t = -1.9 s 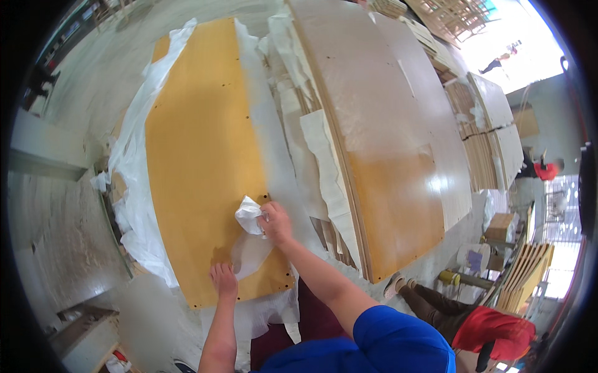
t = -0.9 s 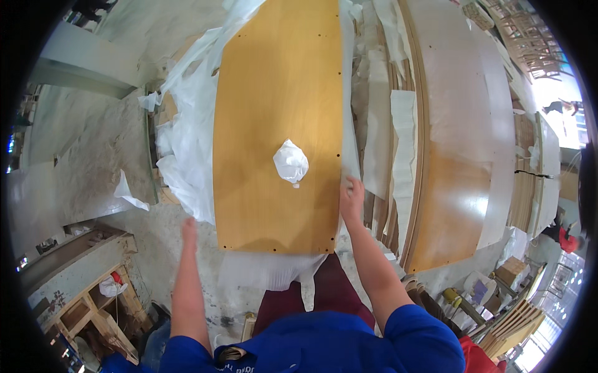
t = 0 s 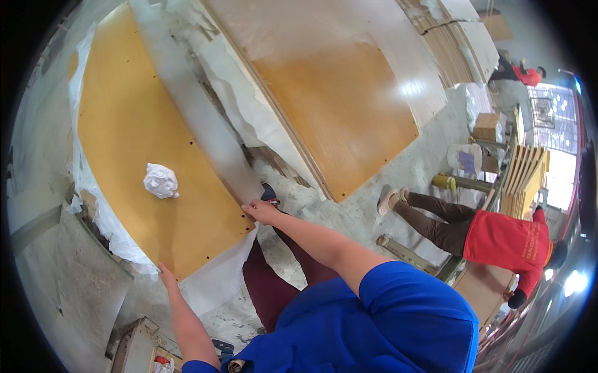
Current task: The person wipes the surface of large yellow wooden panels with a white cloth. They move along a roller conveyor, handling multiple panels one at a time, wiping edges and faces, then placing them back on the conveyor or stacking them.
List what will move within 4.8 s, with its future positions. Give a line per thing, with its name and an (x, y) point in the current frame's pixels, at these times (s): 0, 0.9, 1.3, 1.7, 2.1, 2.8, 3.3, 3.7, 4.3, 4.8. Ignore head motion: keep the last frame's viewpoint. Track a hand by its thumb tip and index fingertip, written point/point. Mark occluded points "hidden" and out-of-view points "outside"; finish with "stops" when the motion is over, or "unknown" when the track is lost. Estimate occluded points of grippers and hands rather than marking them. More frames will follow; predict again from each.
large yellow wooden panel: (142, 140) (142, 147) (150, 163) (163, 200) (172, 231) (173, 236) (171, 227) (168, 218) (165, 210) (165, 186)
small white piping bag: (161, 181) (161, 181) (177, 202) (190, 266) (201, 297) (202, 304) (198, 304) (192, 308) (186, 318) (185, 339)
long white foam wrapping sheet: (79, 70) (79, 70) (79, 70) (79, 70) (79, 70) (104, 137) (60, 155) (85, 184) stops
left hand: (157, 255)/(163, 265) (183, 265)/(181, 271) (195, 282)/(202, 273) (197, 324)/(210, 315) (198, 344)/(213, 335) (208, 343)/(220, 337) (192, 342)/(199, 338) (162, 302)/(171, 301) (157, 312)/(165, 312) (130, 313)/(138, 314)
right hand: (242, 205)/(250, 208) (246, 196)/(259, 198) (259, 228)/(270, 226) (265, 292)/(277, 291) (240, 247)/(246, 246) (94, 188)/(92, 180) (85, 188)/(77, 173) (199, 199)/(205, 198) (195, 198)/(197, 202) (230, 222)/(228, 225)

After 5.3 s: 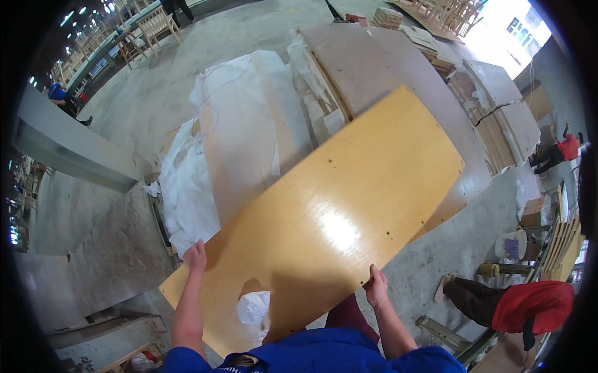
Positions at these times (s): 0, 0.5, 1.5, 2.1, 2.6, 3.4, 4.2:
large yellow wooden panel: (322, 216) (375, 217) (398, 176) stops
small white piping bag: (253, 308) (319, 261) (399, 198) (383, 196) (370, 161) (310, 151) (309, 160)
left hand: (199, 239)/(200, 247) (300, 171)/(290, 184) (394, 205)/(388, 198) (372, 225)/(370, 221) (296, 349)/(295, 350) (308, 347)/(307, 348) (305, 347)/(304, 347)
right hand: (374, 265)/(367, 265) (429, 246)/(421, 254) (413, 216)/(405, 213) (388, 186)/(370, 183) (381, 144)/(360, 146) (302, 152)/(312, 137) (303, 162)/(310, 144)

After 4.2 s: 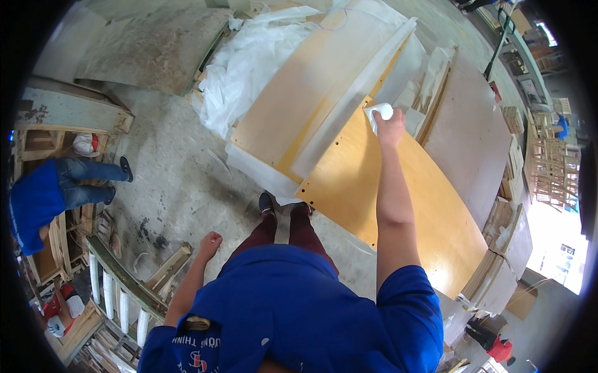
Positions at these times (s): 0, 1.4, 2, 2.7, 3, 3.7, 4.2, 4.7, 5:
small white piping bag: (379, 116) (339, 172) (320, 192) (331, 206) (342, 215) (382, 252) (394, 260) (415, 281) (415, 278)
left hand: (223, 236)/(221, 236) (213, 226)/(211, 224) (213, 220)/(211, 218) (217, 211)/(215, 208) (218, 209)/(217, 205) (246, 203)/(244, 198) (257, 207)/(255, 202) (295, 226)/(293, 219) unknown
right hand: (375, 112)/(391, 108) (335, 173)/(352, 166) (316, 194)/(331, 187) (325, 209)/(341, 203) (337, 218)/(354, 214) (379, 252)/(392, 255) (391, 259)/(403, 261) (414, 279)/(419, 284) (413, 277)/(420, 281)

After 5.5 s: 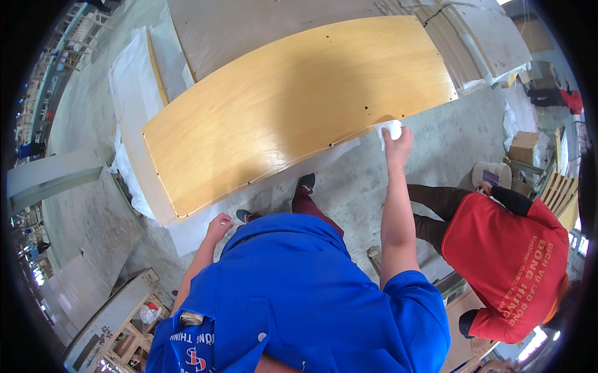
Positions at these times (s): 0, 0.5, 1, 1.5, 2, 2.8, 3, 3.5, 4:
small white piping bag: (390, 131) (416, 122) (431, 135) (429, 124) (419, 122) (449, 111) (459, 109) (462, 106) (464, 96)
left hand: (234, 223)/(230, 219) (244, 215)/(240, 210) (241, 216)/(238, 213) (292, 204)/(287, 202) (302, 194)/(297, 192) (310, 192)/(305, 189) (314, 191)/(309, 188) (320, 187)/(315, 184) (328, 187)/(318, 186)
right hand: (385, 129)/(399, 128) (412, 119)/(425, 120) (447, 138)/(437, 123) (437, 120)/(431, 118) (415, 122)/(422, 117) (445, 109)/(454, 110) (456, 106)/(463, 108) (459, 104)/(467, 106) (462, 96)/(469, 95)

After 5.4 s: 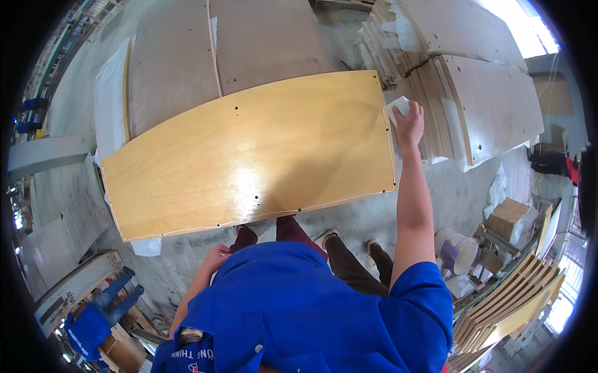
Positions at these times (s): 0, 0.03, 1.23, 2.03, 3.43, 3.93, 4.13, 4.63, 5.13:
small white piping bag: (399, 108) (398, 104) (349, 161) (195, 241) (157, 244) (159, 245) (161, 242) (182, 237) (239, 275)
left hand: (233, 255)/(229, 250) (233, 255)/(229, 251) (214, 236)/(202, 220) (190, 226)/(202, 222) (152, 234)/(162, 234) (154, 235)/(164, 236) (155, 232)/(166, 234) (187, 241)/(193, 235) (242, 270)/(252, 275)
right hand: (395, 108)/(408, 102) (394, 104)/(407, 99) (365, 149)/(349, 141) (200, 231)/(190, 221) (220, 233)/(237, 217) (217, 232)/(232, 214) (213, 232)/(226, 215) (301, 312)/(308, 306) (291, 354)/(294, 352)

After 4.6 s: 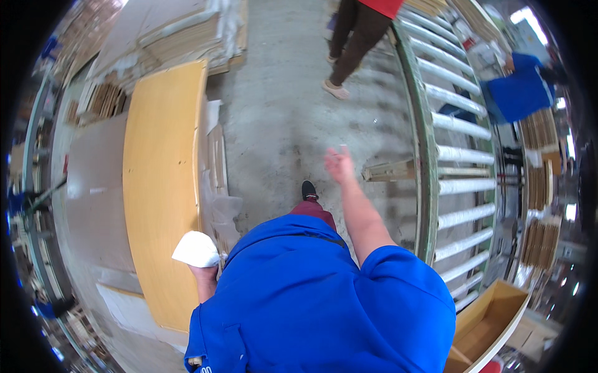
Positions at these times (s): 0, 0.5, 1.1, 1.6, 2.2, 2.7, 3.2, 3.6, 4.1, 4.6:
small white piping bag: (197, 249) (230, 192) (210, 207) (184, 206) (133, 149) (130, 156) (132, 158) (148, 154) (179, 149) (186, 149)
left hand: (201, 245)/(201, 238) (220, 184)/(234, 178) (197, 202)/(210, 193) (175, 217)/(178, 204) (218, 270)/(222, 266) (273, 262)/(279, 260) (268, 263)/(273, 260) (261, 272)/(264, 271) (257, 277)/(260, 276) (258, 279)/(260, 279)
right hand: (337, 152)/(337, 146) (422, 186)/(422, 182) (378, 137)/(379, 132) (181, 186)/(169, 207) (131, 147)/(132, 146) (127, 158)/(124, 153) (129, 160)/(126, 155) (146, 156)/(144, 150) (177, 150)/(175, 143) (186, 150)/(183, 143)

